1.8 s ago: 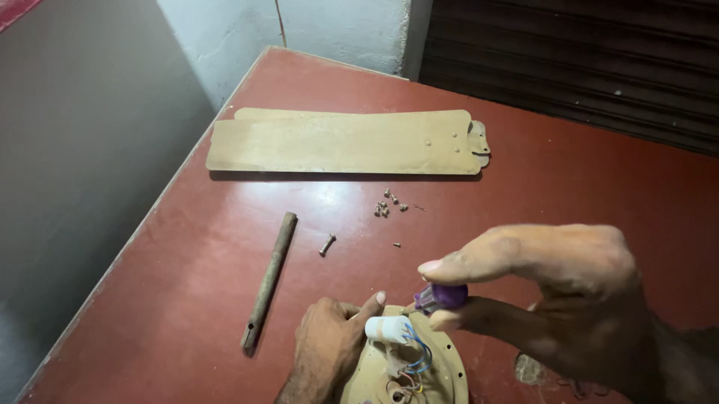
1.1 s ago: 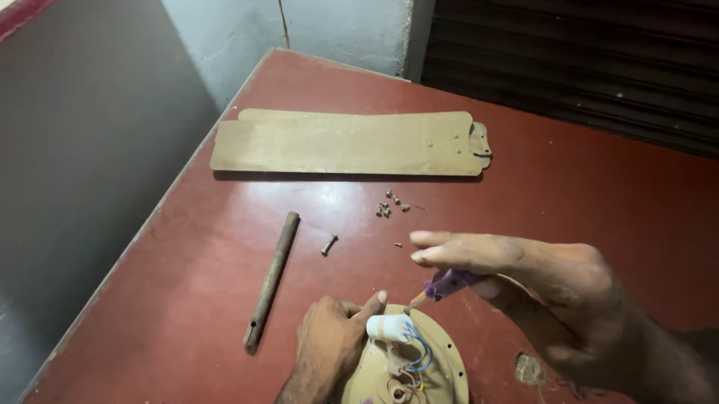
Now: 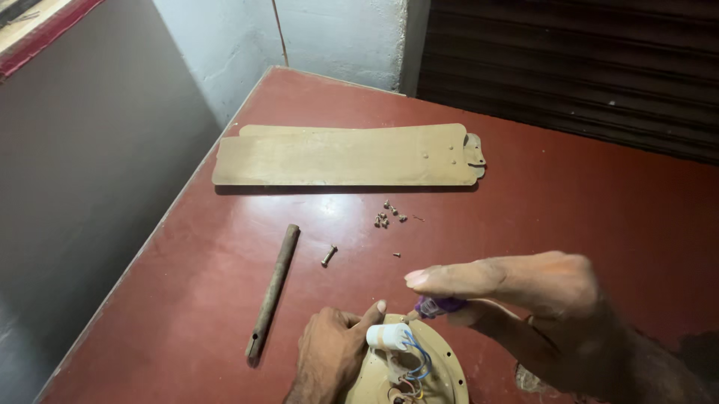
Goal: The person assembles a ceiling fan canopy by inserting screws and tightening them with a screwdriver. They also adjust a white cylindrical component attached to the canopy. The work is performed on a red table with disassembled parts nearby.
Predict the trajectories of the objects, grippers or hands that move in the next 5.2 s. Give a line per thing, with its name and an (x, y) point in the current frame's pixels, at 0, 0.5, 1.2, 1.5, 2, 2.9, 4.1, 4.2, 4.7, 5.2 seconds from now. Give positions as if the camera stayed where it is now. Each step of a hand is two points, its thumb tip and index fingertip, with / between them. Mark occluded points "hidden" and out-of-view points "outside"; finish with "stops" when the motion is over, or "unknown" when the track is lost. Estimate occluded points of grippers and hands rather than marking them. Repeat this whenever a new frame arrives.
purple-handled screwdriver: (430, 306) (429, 293) (427, 300) (431, 288) (431, 299) (429, 306) (528, 362) (505, 397) (483, 395) (479, 383)
round beige fan housing with white capacitor: (409, 373) (408, 373) (410, 372) (409, 372) (409, 373) (410, 374) (392, 375) (386, 374) (380, 356) (377, 374)
left hand: (383, 305)/(373, 339) (383, 306)/(374, 339) (384, 306)/(374, 340) (383, 305)/(376, 336) (383, 305)/(376, 335) (384, 306)/(376, 337) (342, 317)/(343, 339) (327, 325)/(331, 338) (327, 381)/(330, 380) (330, 388)/(333, 400)
right hand: (456, 322)/(427, 284) (427, 316)/(428, 271) (436, 324)/(430, 283) (421, 309)/(428, 263) (447, 321)/(440, 278) (444, 328)/(432, 288) (503, 352)/(491, 348) (468, 397)/(464, 378) (449, 396)/(448, 398) (445, 381)/(435, 374)

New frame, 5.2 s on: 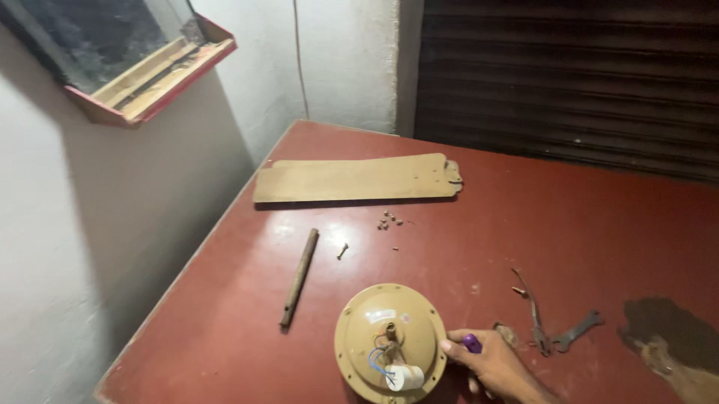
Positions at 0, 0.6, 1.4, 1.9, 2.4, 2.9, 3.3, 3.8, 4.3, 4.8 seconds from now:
purple-handled screwdriver: (472, 343) (461, 310) (454, 300) hidden hidden hidden hidden hidden (463, 308) (463, 308)
left hand: (352, 379)/(356, 393) (347, 308)/(351, 303) (347, 313)/(349, 321) (357, 301)/(353, 324) (349, 302)/(357, 338) (345, 300)/(350, 340) (361, 302)/(357, 326) (356, 308)/(358, 338) (356, 305)/(359, 332) (355, 302)/(358, 329)
right hand: (444, 342)/(437, 343) (440, 306)/(439, 306) (442, 303)/(445, 280) (404, 283)/(407, 287) (369, 281)/(399, 303) (367, 279)/(394, 301) (372, 278)/(389, 299) (375, 274)/(391, 295) (469, 264)/(475, 258) (542, 299)/(547, 292)

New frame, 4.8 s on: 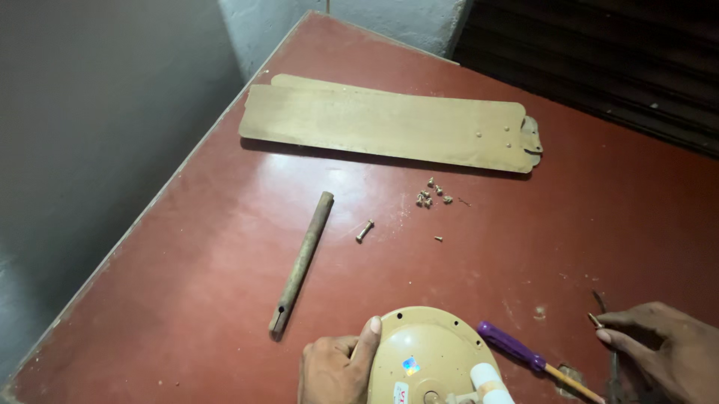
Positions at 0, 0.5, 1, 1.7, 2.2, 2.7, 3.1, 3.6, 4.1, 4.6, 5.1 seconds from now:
short metal screw: (595, 322) (480, 309) (407, 320) (401, 317) (394, 318) hidden hidden hidden hidden hidden hidden
left hand: (377, 318)/(372, 344) (377, 325)/(374, 345) (378, 324)/(370, 352) (377, 322)/(370, 360) (375, 322)/(369, 349) (376, 324)/(368, 356) (375, 324)/(370, 350) (375, 323)/(368, 352) (375, 325)/(369, 361) (375, 323)/(361, 360) (373, 320)/(364, 354)
right hand: (602, 334)/(606, 324) (495, 320)/(499, 320) (416, 319)/(425, 327) (400, 317)/(417, 331) (403, 327)/(393, 313) (422, 330)/(397, 314) (423, 332)/(397, 317) (411, 335)/(403, 315) (421, 328)/(400, 311) (403, 324)/(413, 312) (406, 324)/(402, 314)

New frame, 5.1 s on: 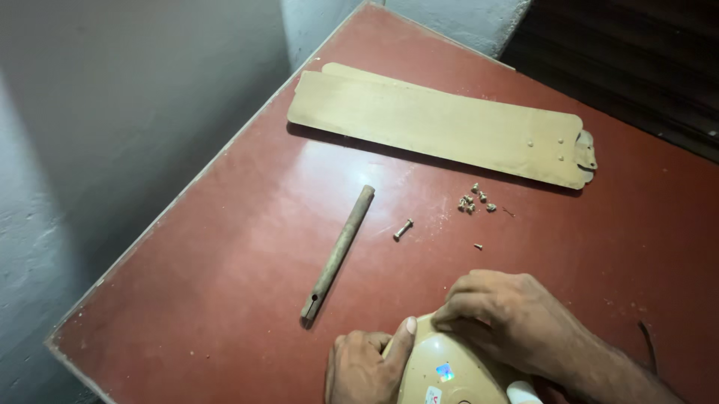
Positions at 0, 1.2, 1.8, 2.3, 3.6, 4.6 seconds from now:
purple-handled screwdriver: (558, 385) (558, 385) (700, 351) (594, 350) (531, 347) (537, 341)
round beige fan housing with white capacitor: (458, 376) (460, 391) (457, 398) (457, 396) (457, 384) (454, 378)
right hand: (447, 332)/(444, 320) (527, 363)/(533, 314) (682, 286)/outside (558, 301)/(663, 255) (538, 317)/(535, 270) (523, 328)/(534, 269)

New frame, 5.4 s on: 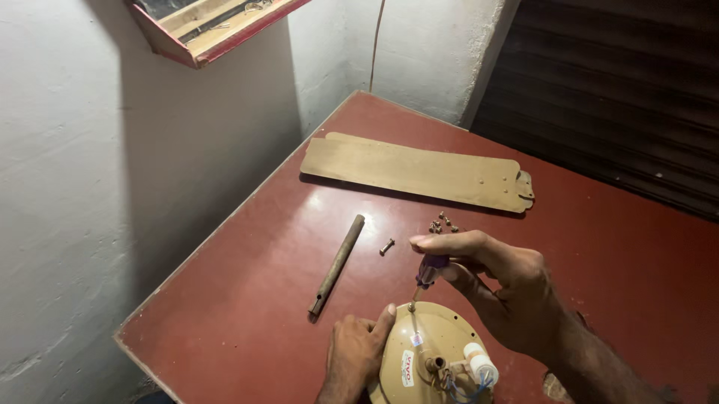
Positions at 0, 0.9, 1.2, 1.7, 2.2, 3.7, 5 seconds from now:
purple-handled screwdriver: (426, 276) (428, 272) (429, 274) (430, 266) (438, 275) (422, 307) (645, 317)
round beige fan housing with white capacitor: (430, 361) (433, 362) (434, 361) (430, 361) (432, 362) (420, 358) (416, 356)
left hand: (394, 307)/(384, 338) (382, 312)/(382, 328) (383, 312)/(385, 335) (382, 309)/(382, 336) (383, 310)/(383, 339) (360, 349)/(368, 342) (382, 357)/(362, 337)
right hand: (442, 271)/(429, 245) (431, 274)/(424, 240) (442, 272)/(429, 242) (428, 261)/(435, 231) (457, 268)/(438, 237) (434, 305)/(432, 268) outside/(713, 327)

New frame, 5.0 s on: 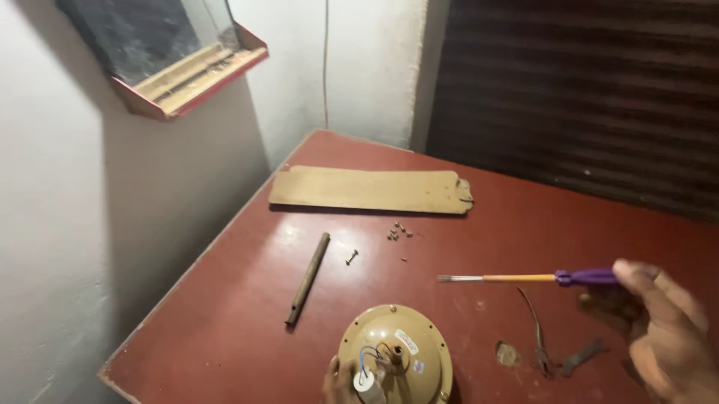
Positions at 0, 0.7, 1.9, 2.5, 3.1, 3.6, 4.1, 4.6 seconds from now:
purple-handled screwdriver: (559, 277) (520, 374) (486, 297) (474, 294) (467, 292) (466, 296) (452, 293) (451, 281)
left hand: (364, 363)/(344, 349) (382, 379)/(353, 330) (385, 374)/(358, 322) (383, 372)/(359, 325) (383, 372)/(360, 327) (384, 375)/(357, 324) (383, 371)/(358, 329) (384, 372)/(361, 330)
right hand: (623, 267)/(608, 275) (544, 368)/(515, 361) (505, 311)/(500, 293) (488, 305)/(489, 287) (482, 300)/(486, 286) (478, 305)/(481, 287) (450, 297)/(463, 292) (456, 256)/(439, 255)

